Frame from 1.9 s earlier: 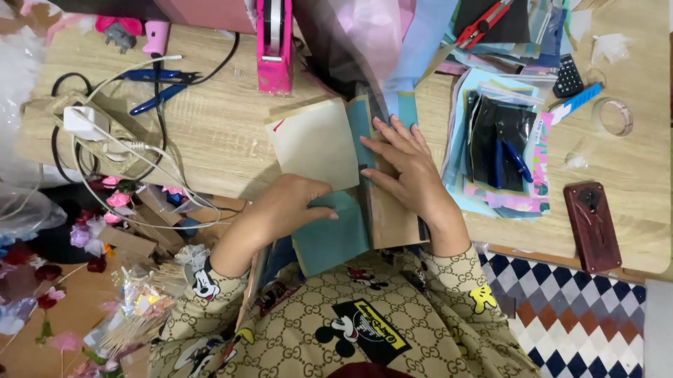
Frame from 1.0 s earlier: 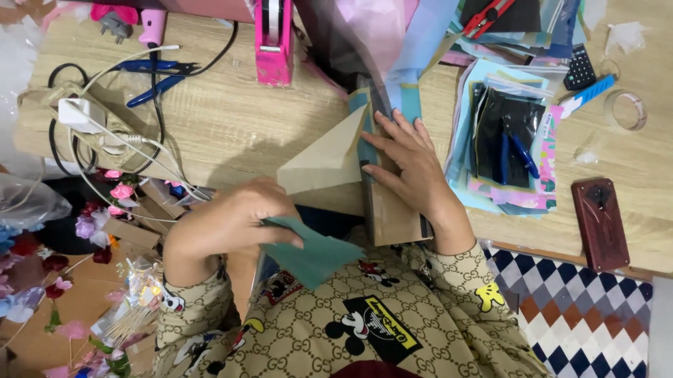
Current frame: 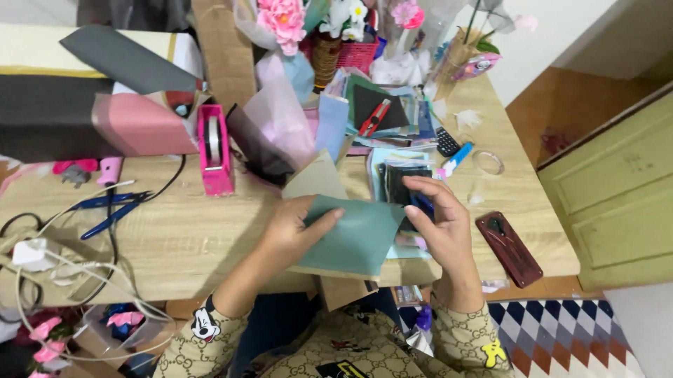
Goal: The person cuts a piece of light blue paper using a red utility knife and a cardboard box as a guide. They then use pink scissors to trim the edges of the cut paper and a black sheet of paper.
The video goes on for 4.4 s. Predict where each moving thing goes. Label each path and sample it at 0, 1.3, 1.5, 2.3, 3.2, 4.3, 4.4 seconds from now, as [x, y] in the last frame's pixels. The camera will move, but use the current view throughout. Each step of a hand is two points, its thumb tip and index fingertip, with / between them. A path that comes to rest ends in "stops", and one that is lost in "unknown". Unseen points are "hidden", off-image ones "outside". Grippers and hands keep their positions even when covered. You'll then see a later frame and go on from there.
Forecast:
teal paper sheet: [352, 237] [407, 228] [423, 242] [374, 212] [402, 191] [446, 177] [429, 179]
left hand: [338, 211]/[334, 219] [400, 247]/[405, 244] [400, 264]/[406, 257] [336, 195]/[337, 207] [321, 165]/[346, 157] [419, 179]/[418, 170] [406, 182]/[400, 175]
right hand: [406, 206]/[408, 181] [441, 189]/[435, 192] [471, 193]/[464, 194] [471, 207]/[471, 195] [432, 211]/[437, 203] [412, 208]/[425, 192] [414, 212]/[427, 197]

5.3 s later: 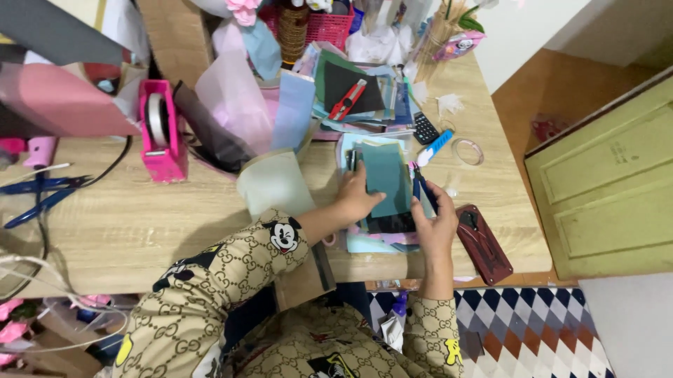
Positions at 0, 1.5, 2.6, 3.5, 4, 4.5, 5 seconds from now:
teal paper sheet: [383, 181] [359, 175] stops
cream paper sheet: [273, 186] [154, 227] [179, 227] [183, 224] [184, 221] [185, 218] [163, 218]
cardboard bouquet base with wrapping paper: [258, 142] [258, 142] [219, 194] [221, 191] [219, 189] [217, 187] [212, 186]
blue-handled pliers: [422, 187] [390, 199] stops
left hand: [384, 192]/[359, 163] [191, 239]/[125, 224] [229, 242]/[232, 228] [216, 236]/[225, 225] [210, 232]/[218, 221] [199, 227]/[209, 217] [128, 228]/[148, 218]
right hand: [414, 199]/[429, 182] [266, 243]/[265, 218] [250, 250]/[246, 224] [251, 251]/[250, 225] [253, 250]/[251, 223] stops

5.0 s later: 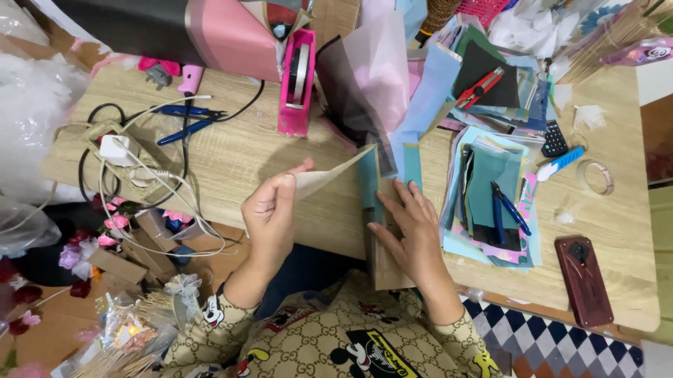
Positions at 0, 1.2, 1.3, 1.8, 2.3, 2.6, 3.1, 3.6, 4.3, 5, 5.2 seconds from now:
cream paper sheet: [326, 176] [420, 199] [420, 191] [519, 194] [500, 185] [488, 190] stops
cardboard bouquet base with wrapping paper: [387, 160] [528, 156] [528, 156] [528, 156] [528, 156] [469, 147] [389, 153] [376, 156] [386, 159] [397, 156] [396, 157]
left hand: [290, 177]/[307, 172] [395, 204]/[406, 177] [389, 199]/[399, 174] [500, 210]/[511, 168] [493, 215]/[497, 173] [440, 175]/[443, 138] [377, 183]/[352, 153] [380, 209]/[344, 164] [396, 208]/[388, 159] [398, 203]/[385, 163] [394, 198]/[387, 168]
right hand: [371, 225]/[379, 195] [535, 230]/[549, 215] [509, 217]/[535, 200] [534, 216]/[551, 209] [492, 207]/[506, 198] [518, 215]/[521, 210] [418, 213]/[429, 190] [415, 218]/[430, 191] [429, 220]/[435, 195] stops

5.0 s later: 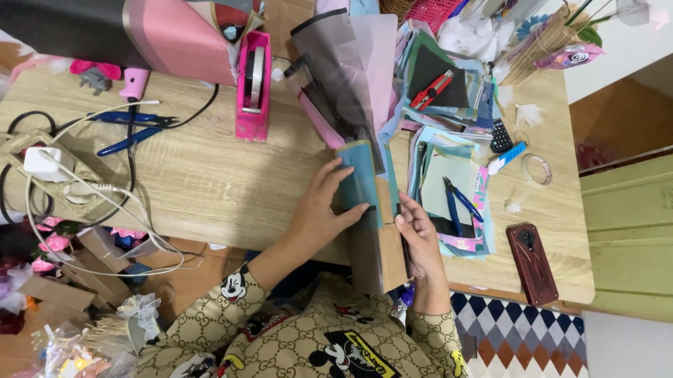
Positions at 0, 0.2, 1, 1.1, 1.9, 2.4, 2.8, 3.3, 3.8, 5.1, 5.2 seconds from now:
left hand: [367, 205]/[352, 167] [363, 200]/[354, 171] [348, 199]/[345, 201] [340, 195]/[337, 198] [357, 200]/[356, 202] [362, 199]/[350, 195] [358, 196]/[353, 200] [357, 198]/[353, 200] [345, 190]/[342, 191] [331, 173]/[330, 176] [323, 167]/[320, 168]

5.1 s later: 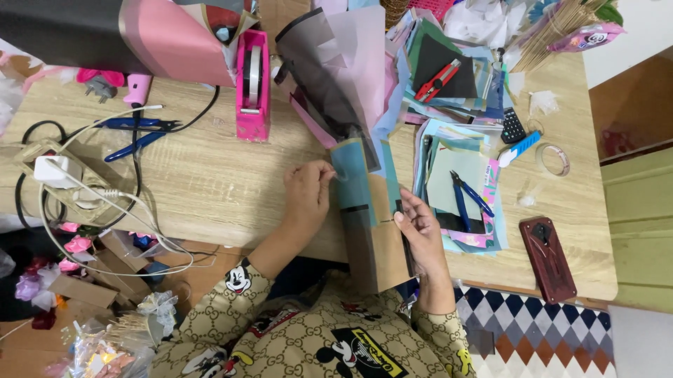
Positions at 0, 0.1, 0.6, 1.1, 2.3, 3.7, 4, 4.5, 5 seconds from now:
cardboard bouquet base with wrapping paper: [360, 155] [360, 156] [351, 156] [395, 155] [362, 156] [420, 138] [403, 126] [342, 127] [348, 138]
pink scissors: hidden hidden hidden hidden [411, 218] [411, 218] [411, 218] [411, 218] [409, 196]
strip of clear tape: [339, 174] [335, 171] [314, 157] [416, 230] hidden hidden hidden hidden hidden
left hand: [331, 172]/[330, 175] [323, 166]/[321, 167] [300, 155]/[302, 156] [410, 234]/[407, 233] [357, 207]/[331, 172] [391, 226]/[365, 166] [376, 211]/[352, 158] [321, 212]/[295, 166] [324, 220]/[302, 179]
right hand: [400, 214]/[406, 189] [400, 214]/[405, 189] [389, 215]/[395, 192] [419, 240]/[425, 230] [523, 194]/[539, 179] [418, 219]/[441, 187] [408, 217]/[431, 184] [420, 224]/[422, 216] [365, 241]/[384, 216]

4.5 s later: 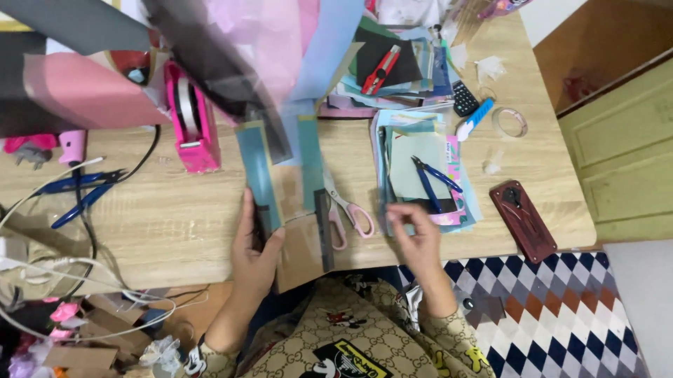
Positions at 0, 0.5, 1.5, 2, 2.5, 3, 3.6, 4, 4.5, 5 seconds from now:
cardboard bouquet base with wrapping paper: [278, 142] [289, 151] [304, 107] [300, 105] [301, 112] stops
pink scissors: [340, 205] [352, 196] [365, 213] stops
red utility knife: [381, 69] [381, 69] [381, 69] [374, 71] [428, 96] [352, 232] [376, 241] [378, 247] [370, 238] [371, 247]
left hand: [279, 230]/[242, 190] [285, 236]/[255, 200] [307, 168]/[280, 145] [308, 174]/[281, 148] [305, 184]/[289, 157] [335, 205]/[387, 215] [365, 230]/[411, 236] [366, 234]/[411, 246] [353, 218]/[382, 229] [361, 218]/[407, 230]
right hand: [385, 216]/[385, 208] [336, 246]/[349, 217] [406, 135]/[410, 131] [380, 99]/[369, 65] [419, 95]/[431, 85] [388, 246]/[381, 229] [383, 258]/[369, 243] [388, 265]/[374, 254] [371, 255]/[383, 243] [377, 273]/[374, 253]

